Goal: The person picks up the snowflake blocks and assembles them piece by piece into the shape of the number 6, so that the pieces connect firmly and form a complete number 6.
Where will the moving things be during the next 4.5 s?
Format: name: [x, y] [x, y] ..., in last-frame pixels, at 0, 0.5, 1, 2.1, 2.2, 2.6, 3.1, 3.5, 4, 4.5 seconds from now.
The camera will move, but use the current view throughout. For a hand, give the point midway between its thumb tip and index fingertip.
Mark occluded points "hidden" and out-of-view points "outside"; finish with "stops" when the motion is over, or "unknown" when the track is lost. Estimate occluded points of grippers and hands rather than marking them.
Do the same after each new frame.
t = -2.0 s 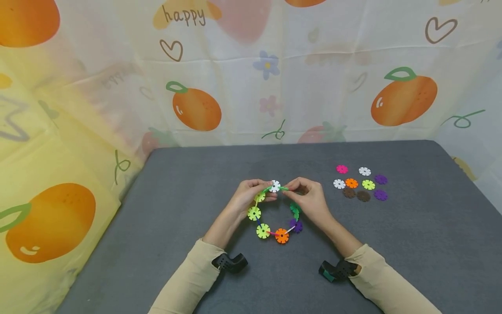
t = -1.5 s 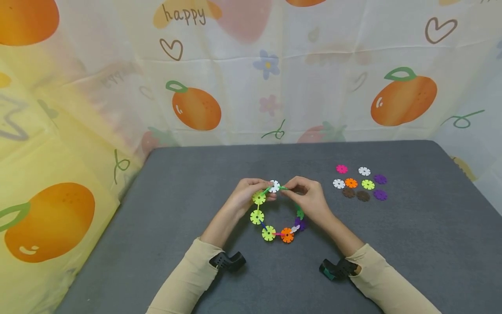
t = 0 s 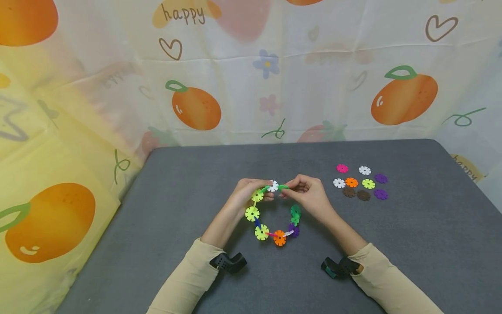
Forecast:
multicolored snowflake block chain: [274, 214] [276, 214] [277, 214] [263, 221] [263, 221] [262, 224] [262, 225] [262, 225] [262, 224] [265, 220]
green snowflake block: [283, 187] [284, 187] [284, 189] [268, 200] [268, 201] [266, 203] [266, 204] [266, 204] [267, 203] [273, 198]
orange snowflake block: hidden hidden hidden hidden hidden hidden hidden [254, 191] [256, 189] [278, 190]
orange snowflake block: hidden hidden hidden [257, 186] [257, 186] [255, 184] [256, 184] [262, 185] [266, 185] [290, 187]
left hand: [268, 184] [270, 184] [270, 184] [253, 196] [252, 197] [251, 199] [251, 199] [251, 200] [251, 199] [257, 192]
right hand: [278, 190] [279, 190] [277, 187] [257, 186] [253, 185] [247, 185] [244, 190] [251, 191] [253, 188] [277, 191]

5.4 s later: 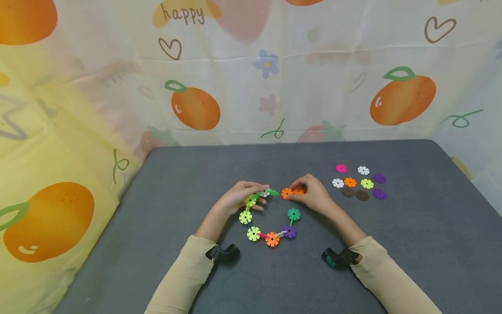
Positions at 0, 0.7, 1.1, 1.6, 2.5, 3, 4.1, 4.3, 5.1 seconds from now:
green snowflake block: [274, 193] [272, 188] [273, 189] [274, 191] [271, 193] [265, 192] stops
orange snowflake block: [287, 193] [285, 188] [282, 191] [283, 192] [279, 192] [273, 191] stops
orange snowflake block: [299, 191] hidden hidden hidden [297, 192] [299, 191] [281, 189] stops
right hand: [285, 193] [280, 186] [278, 189] [277, 188] [290, 186] [294, 190] [278, 193] [278, 192] [280, 188]

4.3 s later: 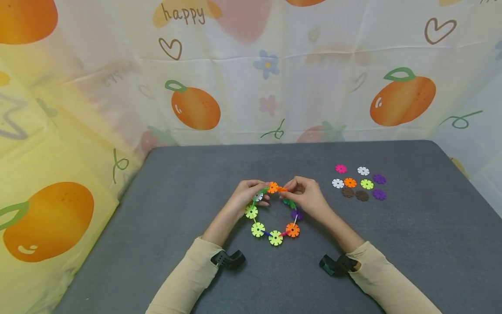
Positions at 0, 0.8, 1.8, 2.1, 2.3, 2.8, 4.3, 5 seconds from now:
left hand: [265, 184] [267, 185] [269, 189] [272, 191] [273, 191] [272, 188] [267, 187] [270, 185]
right hand: [278, 193] [280, 188] [280, 191] [279, 193] [279, 194] [282, 189] [289, 187] [287, 187]

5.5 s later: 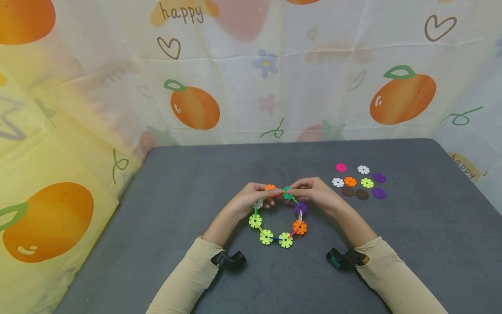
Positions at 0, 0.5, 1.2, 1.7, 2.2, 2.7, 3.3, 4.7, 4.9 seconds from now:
multicolored snowflake block chain: [278, 215] [278, 217] [281, 216] [279, 217] [279, 215] [283, 216] [285, 224] [280, 214] [279, 215]
orange snowflake block: [270, 188] [270, 189] [270, 190] [269, 190] [267, 189] [265, 191] [271, 201] [265, 189] [267, 189]

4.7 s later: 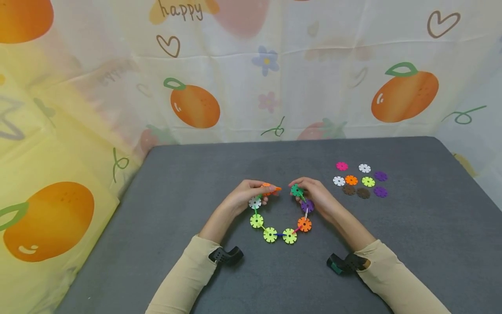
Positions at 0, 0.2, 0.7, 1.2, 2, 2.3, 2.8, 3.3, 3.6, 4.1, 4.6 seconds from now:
orange snowflake block: [266, 188] [268, 188] [271, 187] [273, 187] [273, 187] [273, 189] [274, 186] [270, 183] [271, 184] [274, 185] [281, 188]
orange snowflake block: [277, 189] [279, 192] [282, 192] [283, 192] [282, 193] [283, 195] [284, 191] [282, 187] [282, 189] [284, 190] [291, 189]

